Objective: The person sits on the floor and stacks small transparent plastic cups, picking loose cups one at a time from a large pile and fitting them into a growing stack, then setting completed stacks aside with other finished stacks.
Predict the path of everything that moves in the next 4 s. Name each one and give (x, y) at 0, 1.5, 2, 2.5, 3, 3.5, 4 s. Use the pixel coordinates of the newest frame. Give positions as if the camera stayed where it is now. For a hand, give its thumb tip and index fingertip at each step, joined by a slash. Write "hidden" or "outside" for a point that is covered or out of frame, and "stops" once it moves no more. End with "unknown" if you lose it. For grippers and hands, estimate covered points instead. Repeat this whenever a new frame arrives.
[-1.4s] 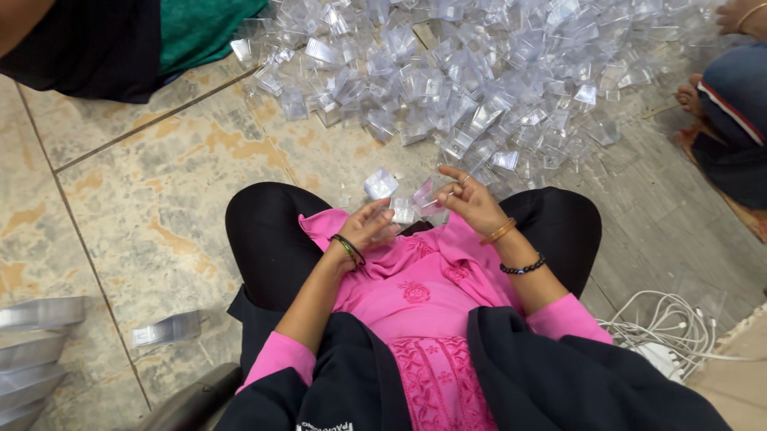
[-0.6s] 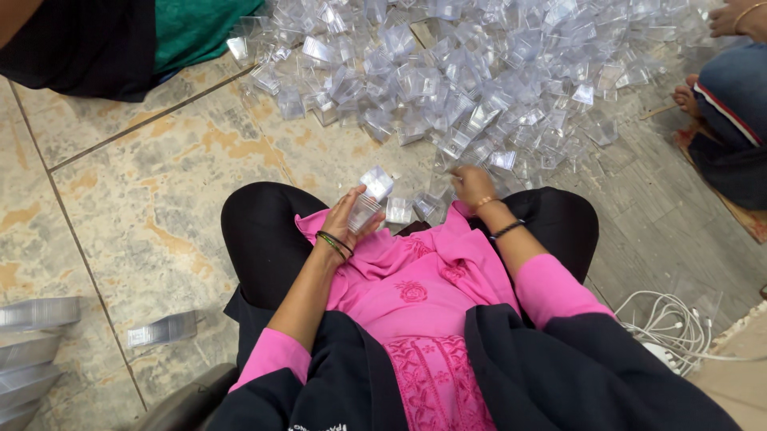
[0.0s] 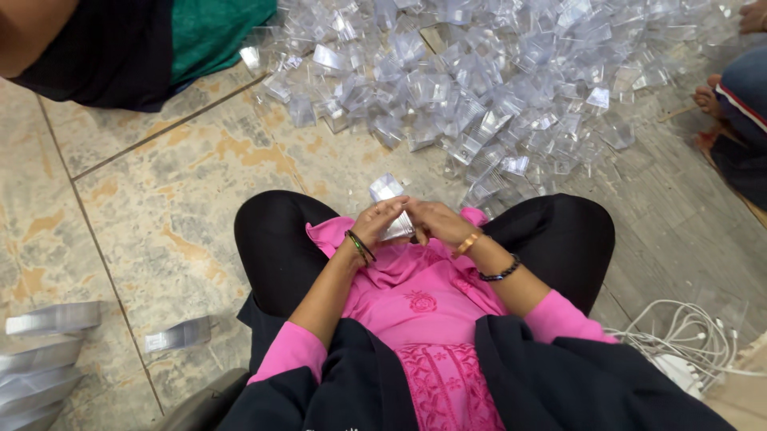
short stack of clear plastic cups: (397, 224) (400, 194) (410, 191) (418, 243) (428, 238) (411, 202) (427, 230)
left hand: (390, 199)/(403, 196) (396, 206)/(391, 188) (387, 208)/(380, 192) (397, 207)/(391, 190) (374, 195)/(371, 192) (414, 219)/(409, 202) (403, 208)/(396, 190)
right hand: (413, 199)/(399, 213) (426, 202)/(425, 193) (431, 200)/(430, 192) (416, 210)/(405, 208) (409, 220)/(417, 211) (432, 210)/(426, 205) (431, 210)/(423, 199)

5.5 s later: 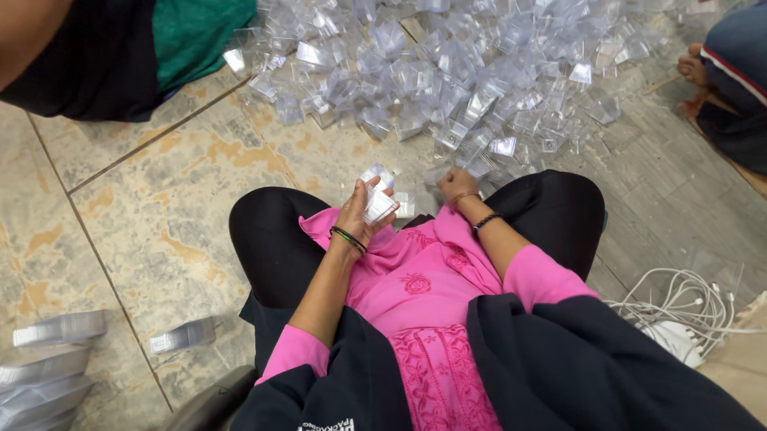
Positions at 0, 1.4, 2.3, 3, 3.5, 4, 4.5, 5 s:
short stack of clear plastic cups: (379, 205) (389, 207) (394, 211) (402, 193) (401, 208) (400, 208) (397, 181) hidden
left hand: (357, 182)/(378, 179) (372, 186)/(408, 194) (394, 197)/(396, 181) (369, 182)/(378, 175) (402, 211)/(388, 184) (372, 185)/(400, 186) (367, 194)/(363, 184) (400, 186)/(375, 154)
right hand: (430, 175)/(440, 177) (407, 217)/(402, 194) (412, 212)/(401, 205) (404, 197)/(402, 197) (421, 201)/(410, 215) (433, 196)/(417, 193) (406, 194)/(398, 186) (387, 175)/(372, 162)

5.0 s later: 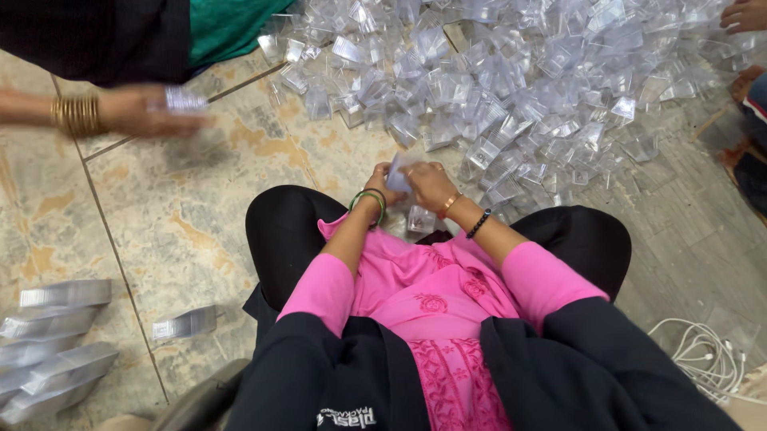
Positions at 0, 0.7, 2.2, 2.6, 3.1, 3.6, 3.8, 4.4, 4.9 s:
tall stack of clear plastic cups: (399, 175) (412, 177) (421, 201) (428, 216) (434, 223) (379, 191) (266, 149) (225, 227) (196, 280)
left hand: (416, 194)/(394, 157) (361, 158)/(399, 175) (403, 209)/(391, 182) (391, 202)/(422, 211) (392, 204)/(427, 208) (362, 163)/(385, 165) (274, 133)/(252, 101) (236, 258)/(208, 245) (434, 228)/(419, 197)
right hand: (405, 182)/(392, 167) (445, 172)/(434, 164) (441, 201)/(443, 167) (449, 199)/(447, 175) (445, 197)/(445, 189) (415, 194)/(420, 161) (465, 208)/(477, 178) (479, 232)/(476, 188) (461, 191)/(480, 176)

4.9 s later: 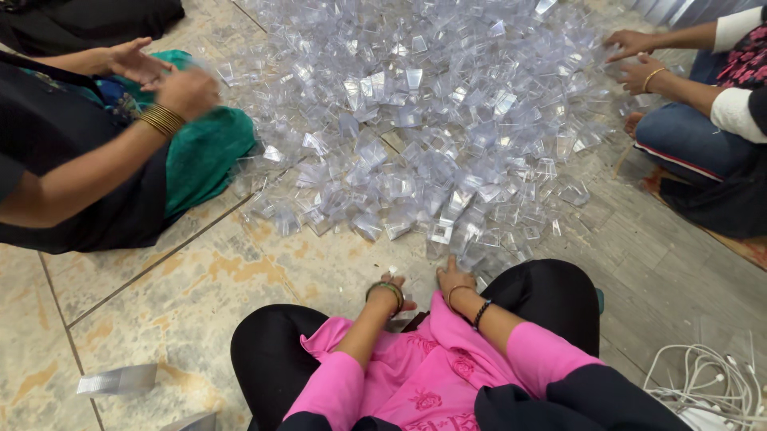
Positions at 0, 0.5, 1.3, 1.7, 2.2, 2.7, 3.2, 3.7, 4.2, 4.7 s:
small stack of clear plastic cups: (401, 291) (408, 314) (388, 299) (386, 308) stops
left hand: (424, 308)/(403, 280) (423, 324)/(407, 311) (402, 291)/(386, 281) (394, 272)/(371, 252) (405, 298)/(405, 287) (408, 302)/(404, 299) (437, 338)/(435, 329) (418, 384)/(400, 372) (365, 268)/(359, 265) (376, 264)/(350, 245)
right hand: (439, 265)/(452, 247) (444, 247)/(436, 235) (439, 297)/(446, 274) (521, 291)/(535, 269) (481, 305)/(479, 292) (452, 320)/(480, 298) (469, 332)/(490, 314) (461, 292)/(468, 277) (397, 252)/(385, 238) (392, 239)/(391, 238)

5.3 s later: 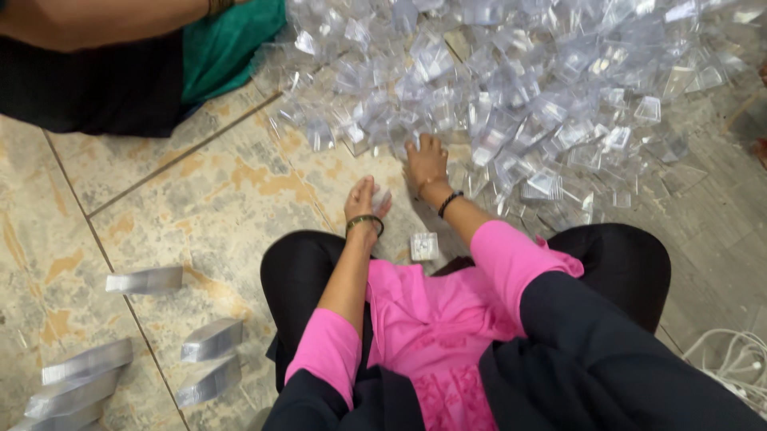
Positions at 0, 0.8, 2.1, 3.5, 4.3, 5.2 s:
short stack of clear plastic cups: (379, 198) (411, 205) (408, 198) (402, 222) (418, 215) (463, 236)
left hand: (370, 174)/(372, 174) (404, 187)/(413, 183) (416, 186)/(415, 177) (388, 186)/(409, 192) (432, 231)/(425, 194) (383, 170)/(377, 169)
right hand: (404, 151)/(401, 133) (400, 161)/(399, 159) (414, 197)/(411, 184) (461, 203)/(457, 187) (442, 224)/(434, 215) (452, 206)/(452, 192)

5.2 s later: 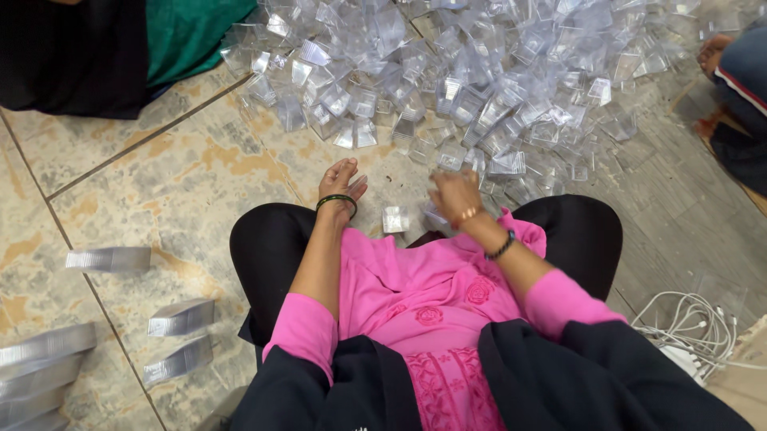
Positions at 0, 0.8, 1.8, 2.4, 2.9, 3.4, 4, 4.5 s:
short stack of clear plastic cups: (434, 215) (445, 214) (410, 190) (434, 205) (435, 215) stops
clear plastic cup: hidden hidden hidden hidden (423, 157) (372, 166) (362, 176) (354, 175)
left hand: (355, 152)/(350, 153) (372, 156)/(378, 157) (376, 161)/(418, 170) (370, 163)/(366, 166) (375, 157)/(371, 160) (362, 159)/(369, 162) (376, 160)/(362, 149) (361, 155)/(357, 150)
right hand: (422, 187)/(423, 173) (408, 131)/(408, 124) (421, 206)/(420, 184) (444, 208)/(436, 197) (411, 167)/(404, 148) (357, 151)/(368, 129) (459, 132)/(456, 123) (449, 162)/(447, 160)

